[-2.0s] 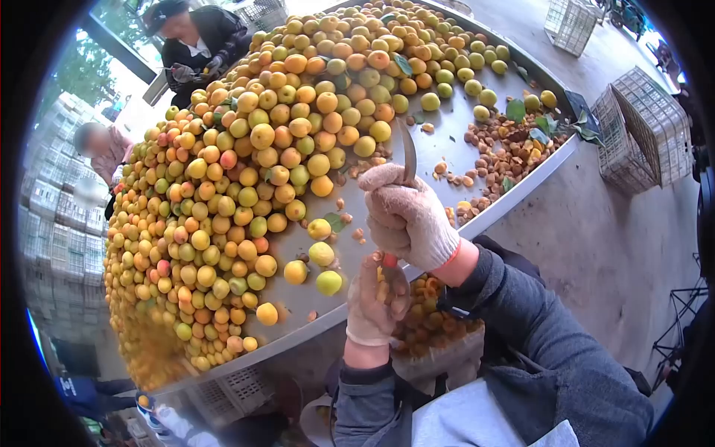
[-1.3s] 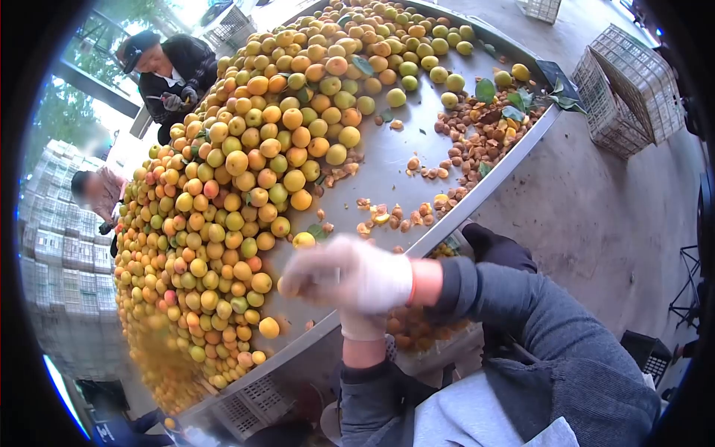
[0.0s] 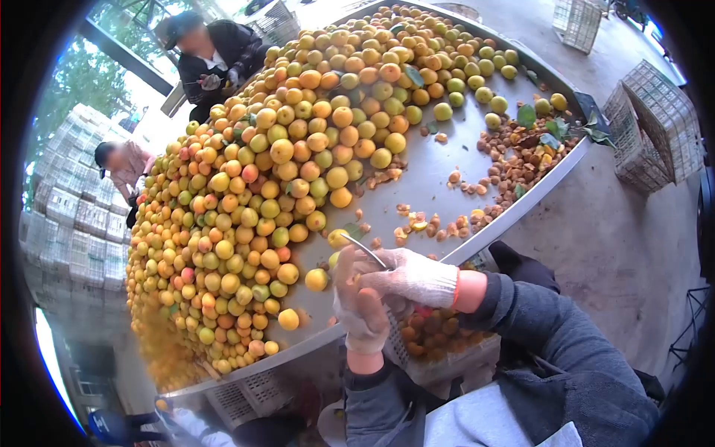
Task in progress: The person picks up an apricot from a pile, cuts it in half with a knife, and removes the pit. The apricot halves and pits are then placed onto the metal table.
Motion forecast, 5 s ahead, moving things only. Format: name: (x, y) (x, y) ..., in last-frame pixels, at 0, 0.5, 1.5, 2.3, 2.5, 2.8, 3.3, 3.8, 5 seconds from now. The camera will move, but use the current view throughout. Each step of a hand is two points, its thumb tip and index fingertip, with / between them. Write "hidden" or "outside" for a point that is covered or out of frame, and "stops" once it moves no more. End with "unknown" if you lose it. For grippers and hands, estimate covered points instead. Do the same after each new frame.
curved knife with red handle: (380, 263) (374, 259) hidden (402, 233) (405, 244) (389, 264) (376, 277) (386, 280) (389, 284)
cut orange-yellow apricot: (349, 276) (354, 274) (441, 194) (470, 178) stops
yellow-green apricot: (335, 261) (335, 261) (335, 261) (343, 260) (346, 265) (346, 269) (347, 274) (364, 277) (367, 277)
left hand: (368, 295)/(346, 250) (357, 275)/(344, 248) (344, 281)/(357, 264) (357, 266)/(329, 249) (363, 279)/(342, 243) (352, 288)/(335, 245) (343, 288)/(327, 246) (374, 295)/(339, 243) (390, 285)/(353, 260)
right hand: (363, 278)/(353, 273) (363, 277)/(354, 261) (432, 191)/(436, 177) (393, 264)/(378, 258) (397, 269)/(385, 267) (386, 284)/(377, 281) (373, 294)/(365, 282) (390, 296)/(384, 292) (386, 296)/(379, 287)

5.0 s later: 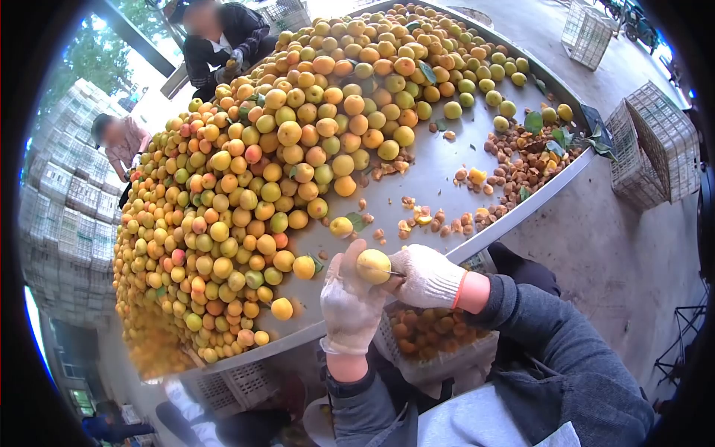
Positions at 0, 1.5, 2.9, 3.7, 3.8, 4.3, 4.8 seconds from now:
curved knife with red handle: (395, 275) (383, 269) (384, 274) (385, 276) (382, 274) (379, 286) (377, 283)
yellow-green apricot: (373, 266) (368, 266) (370, 266) (374, 275) (375, 276) (365, 282) (364, 282)
left hand: (400, 275)/(362, 247) (401, 269)/(361, 241) (385, 270)/(358, 240) (400, 279)/(368, 249) (406, 279)/(368, 251) (396, 276)/(370, 261) (394, 274)/(366, 256)
right hand: (392, 287)/(385, 278) (383, 286)/(380, 284) (389, 281)/(381, 273) (385, 292)/(386, 287) (387, 302)/(383, 300) (380, 306)/(377, 295) (381, 296)/(379, 292)

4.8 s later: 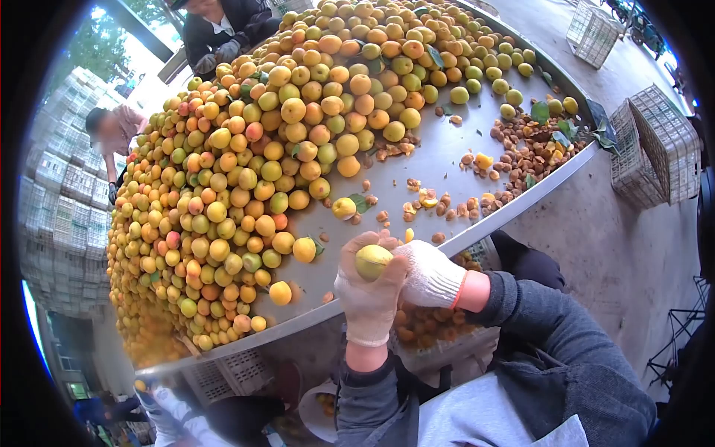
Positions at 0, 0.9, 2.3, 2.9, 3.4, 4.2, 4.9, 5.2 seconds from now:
curved knife with red handle: (383, 265) (395, 255) (425, 208) (419, 217) (411, 232) (410, 233) (463, 187) (483, 171)
yellow-green apricot: (373, 263) (382, 251) (357, 244) (394, 244) (391, 247) (392, 251) (369, 238) (382, 243)
left hand: (405, 254)/(375, 235) (410, 254)/(374, 231) (383, 249)/(342, 223) (403, 246)/(381, 221) (397, 243)/(384, 222) (397, 253)/(384, 230) (338, 228)/(366, 215) (369, 229)/(379, 218)
right hand: (387, 279)/(386, 275) (395, 274)/(392, 272) (406, 242)/(396, 228) (406, 246)/(387, 230) (400, 251)/(388, 234) (395, 256)/(385, 250) (444, 207)/(426, 194) (467, 148)/(449, 141)

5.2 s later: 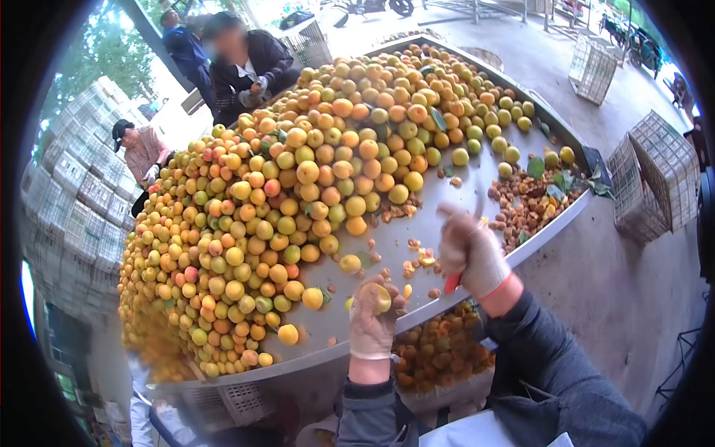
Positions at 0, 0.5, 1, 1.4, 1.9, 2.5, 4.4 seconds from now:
curved knife with red handle: (469, 237) (462, 236) (443, 251) (415, 293) (441, 227) (422, 231) (402, 258)
yellow-green apricot: (379, 298) (398, 308) (402, 313) (404, 315) (408, 318) (411, 326) (351, 311)
left hand: (368, 286)/(378, 276) (371, 286)/(399, 279) (376, 289)/(405, 290) (393, 297)/(402, 293) (403, 296)/(411, 280) (427, 310)/(420, 299) (326, 308)/(350, 274)
right hand: (454, 218)/(440, 210) (412, 244)/(404, 221) (397, 264)/(385, 247) (382, 298)/(369, 288) (412, 235)/(406, 221) (400, 245)/(389, 236) (355, 290)/(348, 280)

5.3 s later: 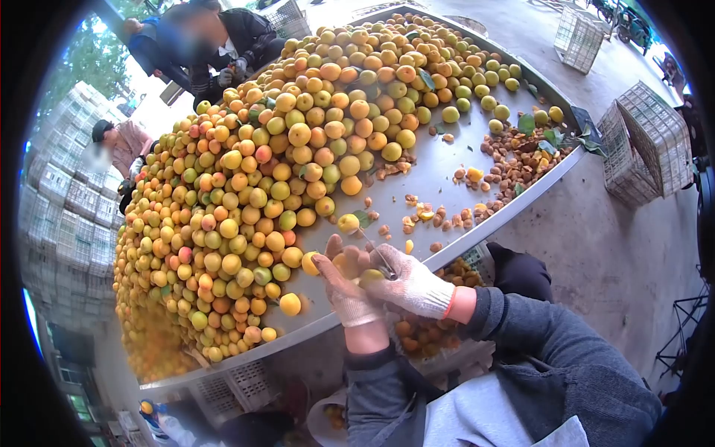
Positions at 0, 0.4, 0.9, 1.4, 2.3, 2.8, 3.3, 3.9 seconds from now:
curved knife with red handle: (385, 266) (467, 221) (447, 190) (399, 259) (400, 257) (399, 262) (396, 257) (398, 263)
yellow-green apricot: (364, 274) (343, 276) hidden hidden hidden hidden hidden hidden
green-yellow apricot: hidden hidden (364, 263) (348, 249) (363, 245) (371, 243) (384, 244) (383, 250)
left hand: (311, 257)/(333, 240) (321, 263)/(342, 249) (366, 268)/(350, 255) (325, 257)/(344, 234) (350, 258)/(344, 225) (361, 256)/(358, 224) (390, 253)/(367, 223) (399, 256)/(376, 233)
right hand: (370, 286)/(366, 262) (459, 175)/(455, 182) (429, 182)/(418, 174) (390, 273)/(378, 268) (392, 276)/(381, 274) (396, 277)/(383, 268) (394, 271)/(387, 269) (392, 279)/(390, 272)

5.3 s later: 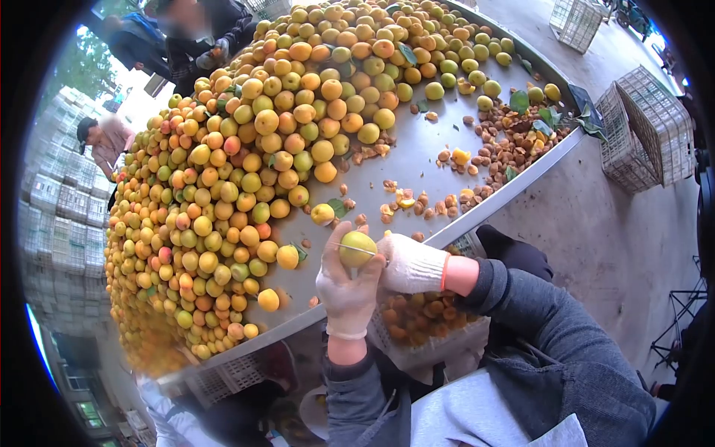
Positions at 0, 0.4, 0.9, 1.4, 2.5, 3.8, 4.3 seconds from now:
curved knife with red handle: (374, 255) (370, 257) (377, 261) (381, 259) (405, 207) (454, 187) (430, 167)
green-yellow apricot: (356, 249) (354, 253) (356, 245) (359, 245) (360, 251) (389, 261) (389, 268)
left hand: (384, 254)/(349, 227) (380, 256)/(350, 231) (359, 244)/(357, 226) (380, 249)/(349, 230) (358, 254)/(350, 228) (363, 247)/(385, 237) (373, 244)/(387, 249)
right hand: (373, 278)/(373, 278) (370, 272)/(369, 272) (372, 270)/(367, 269) (377, 269)/(373, 269) (380, 230)/(372, 228) (391, 193)/(389, 177) (395, 175)/(387, 161)

